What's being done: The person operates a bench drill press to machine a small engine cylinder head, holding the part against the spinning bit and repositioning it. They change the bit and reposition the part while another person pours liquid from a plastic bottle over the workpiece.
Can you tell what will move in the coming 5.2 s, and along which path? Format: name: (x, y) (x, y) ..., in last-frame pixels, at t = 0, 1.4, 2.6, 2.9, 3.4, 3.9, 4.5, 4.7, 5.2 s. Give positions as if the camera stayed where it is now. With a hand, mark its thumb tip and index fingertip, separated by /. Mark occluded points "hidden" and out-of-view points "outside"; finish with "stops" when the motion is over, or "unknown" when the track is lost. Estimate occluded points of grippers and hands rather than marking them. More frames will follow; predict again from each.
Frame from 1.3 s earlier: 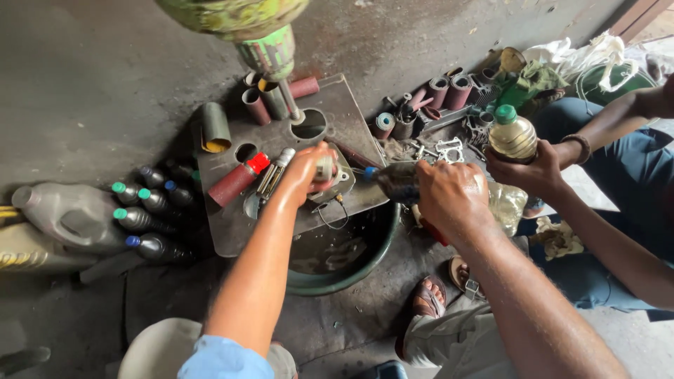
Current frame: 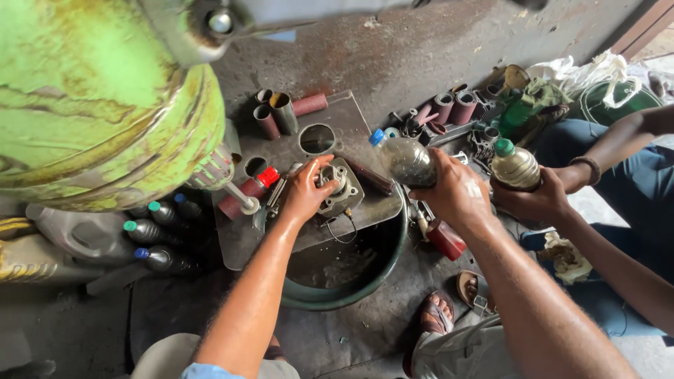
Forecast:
blue-capped plastic bottle of dark liquid: (405, 160) (354, 115) hidden hidden (346, 125) stops
metal engine cylinder block: (339, 189) (342, 197) (340, 197) (340, 197) (334, 204) (337, 203) (350, 209) (345, 199) (334, 211)
small silver piston: (327, 176) hidden hidden hidden hidden hidden hidden (339, 265) (315, 252)
red-topped honing tool: (254, 188) (254, 188) (254, 188) (254, 188) (254, 188) (254, 188) (258, 197) (259, 199) (262, 206)
maroon sandpaper sleeve: (240, 199) (240, 199) (240, 199) (240, 199) (240, 199) (240, 199) (240, 199) (240, 199) (244, 219)
left hand: (337, 183)/(332, 158) (347, 203)/(336, 176) (332, 175)/(323, 164) (336, 208)/(321, 194) (350, 247)/(347, 230) (332, 208)/(348, 195) (375, 271)/(376, 270) (362, 281)/(346, 257) (271, 225)/(267, 208)
right hand: (410, 197)/(429, 151) (351, 134)/(376, 108) (343, 182)/(355, 170) (361, 192)/(350, 174) (354, 219)/(343, 216) (361, 222)/(352, 213) (367, 221)/(345, 200) (372, 224)/(346, 200) (356, 221)/(347, 192)

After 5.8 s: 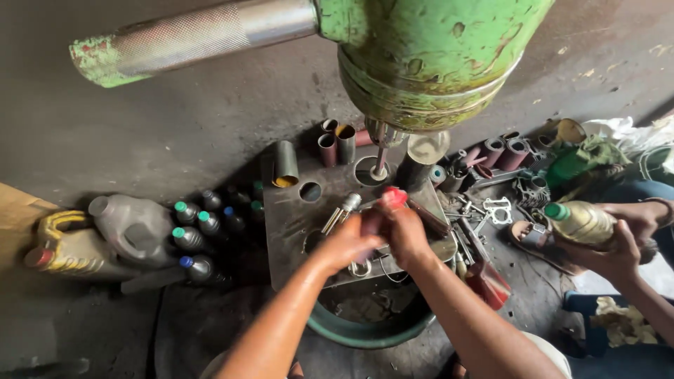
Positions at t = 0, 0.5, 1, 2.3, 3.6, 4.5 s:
metal engine cylinder block: (386, 221) (388, 220) (398, 223) (390, 221) (401, 216) (399, 223)
red-topped honing tool: (385, 208) (424, 208) (392, 198) (382, 201) (391, 199) hidden
maroon sandpaper sleeve: (369, 224) (323, 198) hidden (318, 201) stops
left hand: (375, 235)/(367, 221) (330, 203)/(310, 191) (407, 225)/(394, 204) (401, 215)/(389, 193) (405, 217)/(395, 187) (412, 218)/(399, 191)
right hand: (390, 197)/(375, 206) (444, 179)/(421, 189) (438, 185)/(410, 189) (438, 204)/(455, 175) (398, 200)/(398, 195) (419, 208)/(413, 200)

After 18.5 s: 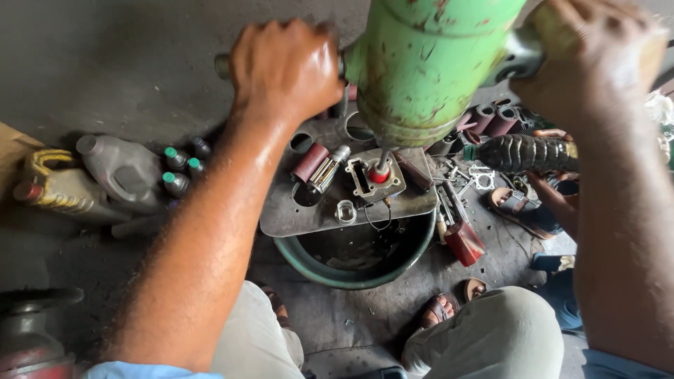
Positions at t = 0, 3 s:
right hand: (522, 62)/(537, 17) (533, 50)/(552, 44)

